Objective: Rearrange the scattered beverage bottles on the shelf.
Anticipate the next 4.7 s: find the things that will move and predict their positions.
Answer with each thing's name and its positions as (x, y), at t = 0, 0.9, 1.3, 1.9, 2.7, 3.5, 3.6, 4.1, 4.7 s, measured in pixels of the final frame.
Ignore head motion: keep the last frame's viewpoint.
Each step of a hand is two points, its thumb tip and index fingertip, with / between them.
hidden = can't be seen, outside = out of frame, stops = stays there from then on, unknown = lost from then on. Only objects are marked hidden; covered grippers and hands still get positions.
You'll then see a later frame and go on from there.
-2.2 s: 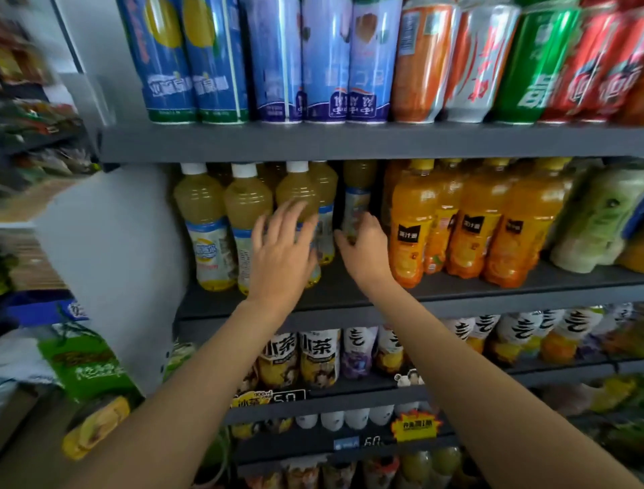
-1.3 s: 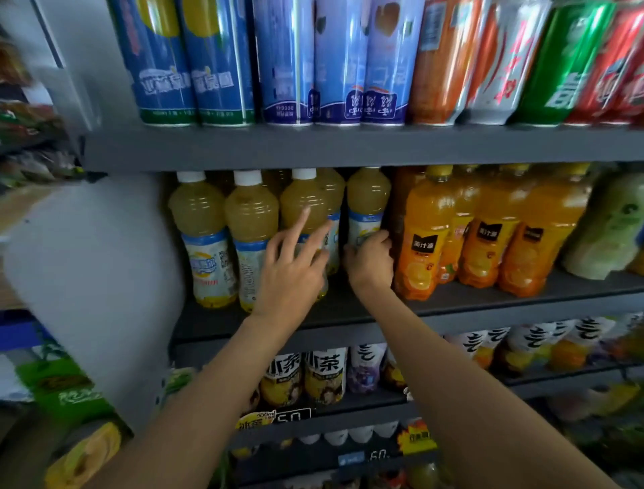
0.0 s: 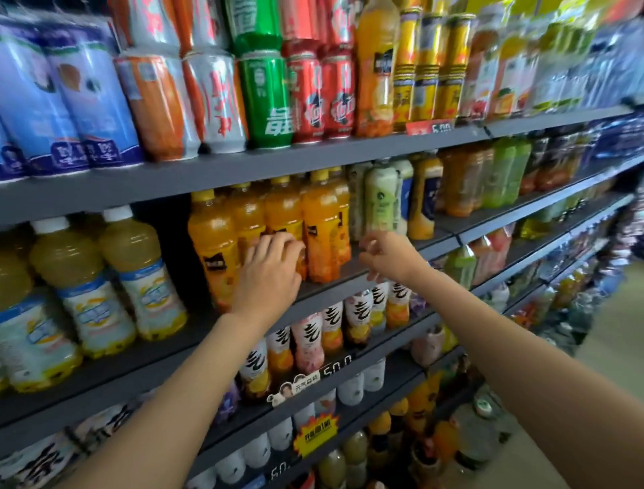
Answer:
grape juice bottle: hidden (486, 72) (486, 72) (486, 72) (486, 72) (497, 70) (498, 69) (493, 68) (521, 68)
left hand: (286, 276)/(295, 251) (405, 236)/(402, 213) (442, 211)/(445, 193) (510, 177)/(508, 163) (512, 101)/(500, 82) (508, 96)/(496, 79) (509, 94)/(497, 76) (490, 88)/(502, 44) (510, 87)/(527, 37)
right hand: (361, 254)/(361, 250) (425, 214)/(426, 203) (458, 205)/(456, 188) (523, 160)/(539, 143) (525, 91)/(524, 67) (514, 91)/(529, 44) (512, 93)/(528, 44) (517, 80)/(531, 27) (526, 52)/(534, 21)

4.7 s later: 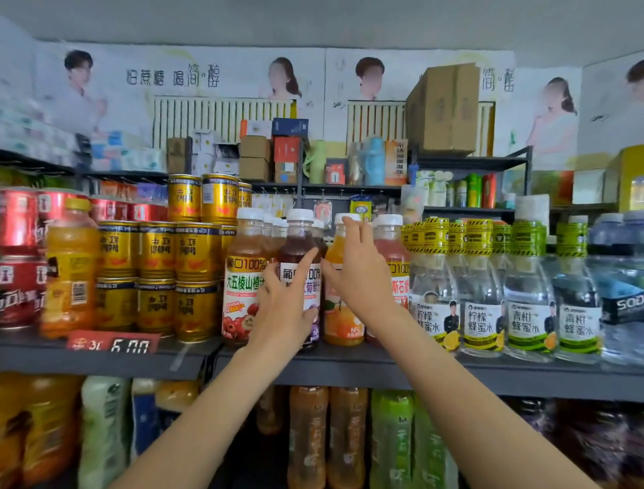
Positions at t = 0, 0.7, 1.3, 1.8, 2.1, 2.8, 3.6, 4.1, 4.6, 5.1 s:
hawthorn juice bottle: (247, 280) (244, 278) (244, 277) (236, 274) (229, 292) (229, 292) (229, 292) (229, 292) hidden hidden
purple-label iced tea bottle: outside outside outside outside outside outside outside (429, 480) outside (584, 460)
left hand: (313, 302)/(312, 241) (265, 285)/(226, 227) (266, 284)/(230, 229) (252, 305)/(231, 257) (276, 385)/(285, 349) outside outside outside/(417, 488) outside (537, 479)/(486, 444)
right hand: (321, 259)/(343, 219) (282, 270)/(317, 235) (282, 280)/(316, 234) (300, 297)/(308, 255) (332, 335)/(333, 313) outside outside (386, 478)/(435, 435) outside (581, 476)/(605, 436)

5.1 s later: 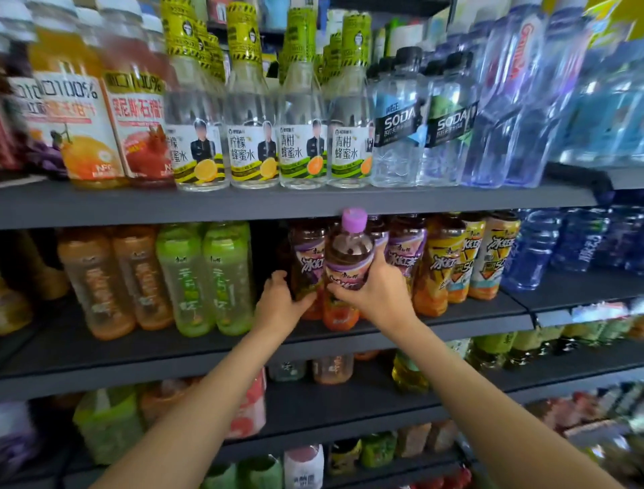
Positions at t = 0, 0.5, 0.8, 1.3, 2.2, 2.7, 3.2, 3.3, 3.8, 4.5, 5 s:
purple-label iced tea bottle: (346, 272) (333, 276) (320, 269) stops
purple-label iced tea bottle: (308, 264) (297, 267) (282, 267) stops
blue sports drink bottle: (530, 250) (530, 250) (530, 250) (530, 250) (552, 237) (547, 242) (548, 240) (558, 236) (564, 244) hidden hidden
left hand: (313, 292)/(284, 274) (303, 284)/(281, 273) (285, 284)/(263, 276) (326, 313)/(329, 290) (504, 278)/(505, 253) (518, 270)/(523, 248) (508, 268)/(511, 258) (511, 272)/(509, 262) (412, 306)/(405, 289) (306, 351)/(300, 301) (88, 397)/(49, 349)
right hand: (328, 282)/(363, 251) (318, 278)/(352, 260) (313, 292)/(337, 273) (356, 307)/(362, 296) (502, 257)/(524, 238) (526, 243)/(558, 225) (530, 237)/(560, 224) (529, 239)/(547, 232) (452, 272)/(448, 261) (344, 302)/(351, 282) (133, 353)/(143, 334)

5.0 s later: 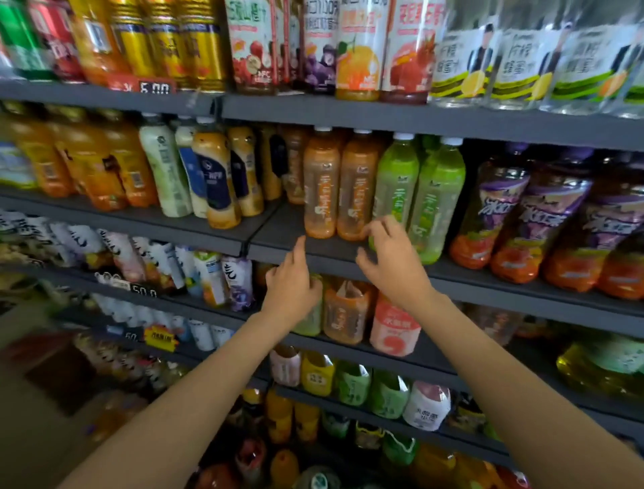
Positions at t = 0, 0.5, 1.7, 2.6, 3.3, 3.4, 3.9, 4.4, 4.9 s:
orange jasmine tea bottle: (295, 164) (295, 164) (295, 164) (295, 164) (295, 164) (295, 164) (295, 164) (295, 180) (294, 175)
left hand: (318, 273)/(299, 230) (214, 299)/(206, 274) (217, 284)/(194, 277) (206, 295)/(189, 283) (198, 187)/(189, 167) (212, 189)/(208, 166) (286, 213)/(279, 179) (291, 195)/(284, 179) (293, 192)/(288, 174)
right hand: (359, 250)/(366, 237) (239, 305)/(262, 279) (222, 287)/(243, 283) (226, 295)/(244, 287) (229, 191)/(253, 189) (244, 188)/(278, 182) (300, 189)/(335, 199) (304, 190)/(329, 189) (318, 193)/(341, 192)

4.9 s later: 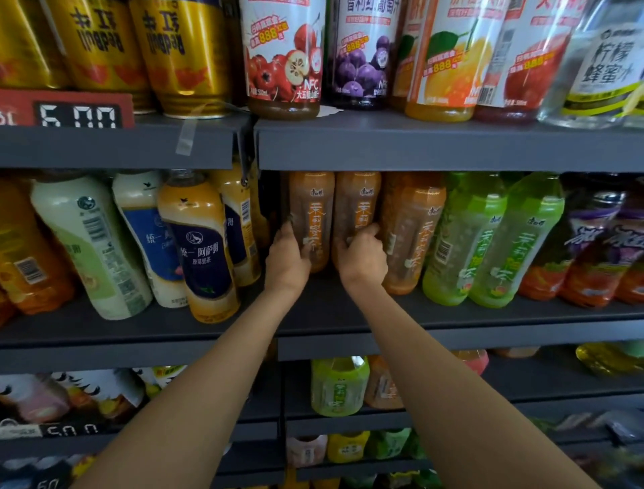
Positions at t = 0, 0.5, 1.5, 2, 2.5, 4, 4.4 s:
orange jasmine tea bottle: (411, 232) (404, 227) (293, 237) (295, 235) (313, 235) stops
orange jasmine tea bottle: hidden hidden (400, 211) (400, 211) (400, 211) (384, 219) (384, 218)
left hand: (305, 240)/(289, 215) (360, 264)/(346, 234) (312, 248)/(281, 225) (313, 250)/(278, 223) (330, 270)/(296, 237) (327, 267)/(300, 237) (323, 267)/(297, 238)
right hand: (341, 236)/(368, 230) (384, 256)/(421, 249) (335, 254)/(342, 243) (325, 247)/(317, 243) (344, 239)/(361, 228) (370, 237)/(396, 227) (359, 240)/(394, 226)

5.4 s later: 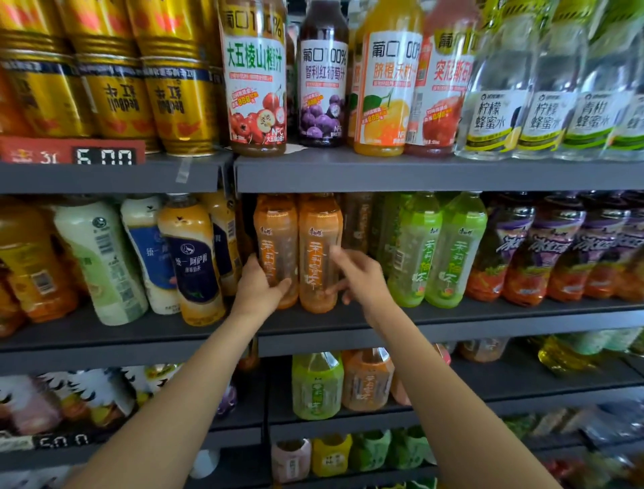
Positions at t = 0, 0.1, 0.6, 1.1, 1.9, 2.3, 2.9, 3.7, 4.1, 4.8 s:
orange jasmine tea bottle: (358, 222) (358, 222) (360, 208) (357, 209) (361, 242) (363, 244) (356, 255) (306, 261) stops
orange jasmine tea bottle: hidden hidden hidden hidden hidden hidden hidden (362, 206) (362, 197) (363, 227)
left hand: (291, 275)/(265, 251) (287, 262)/(251, 233) (328, 261)/(297, 215) (320, 261)/(298, 218) (327, 283)/(299, 252) (329, 268)/(301, 266) (330, 265)/(311, 267) (329, 268)/(291, 244) (327, 267)/(293, 244) (330, 265)/(288, 242)
right hand: (329, 251)/(335, 255) (351, 242)/(351, 248) (346, 232)/(368, 224) (352, 229)/(367, 220) (343, 266)/(374, 258) (347, 268)/(378, 254) (333, 283)/(372, 265) (338, 228)/(348, 224) (342, 211)/(339, 214) (344, 242)/(372, 239)

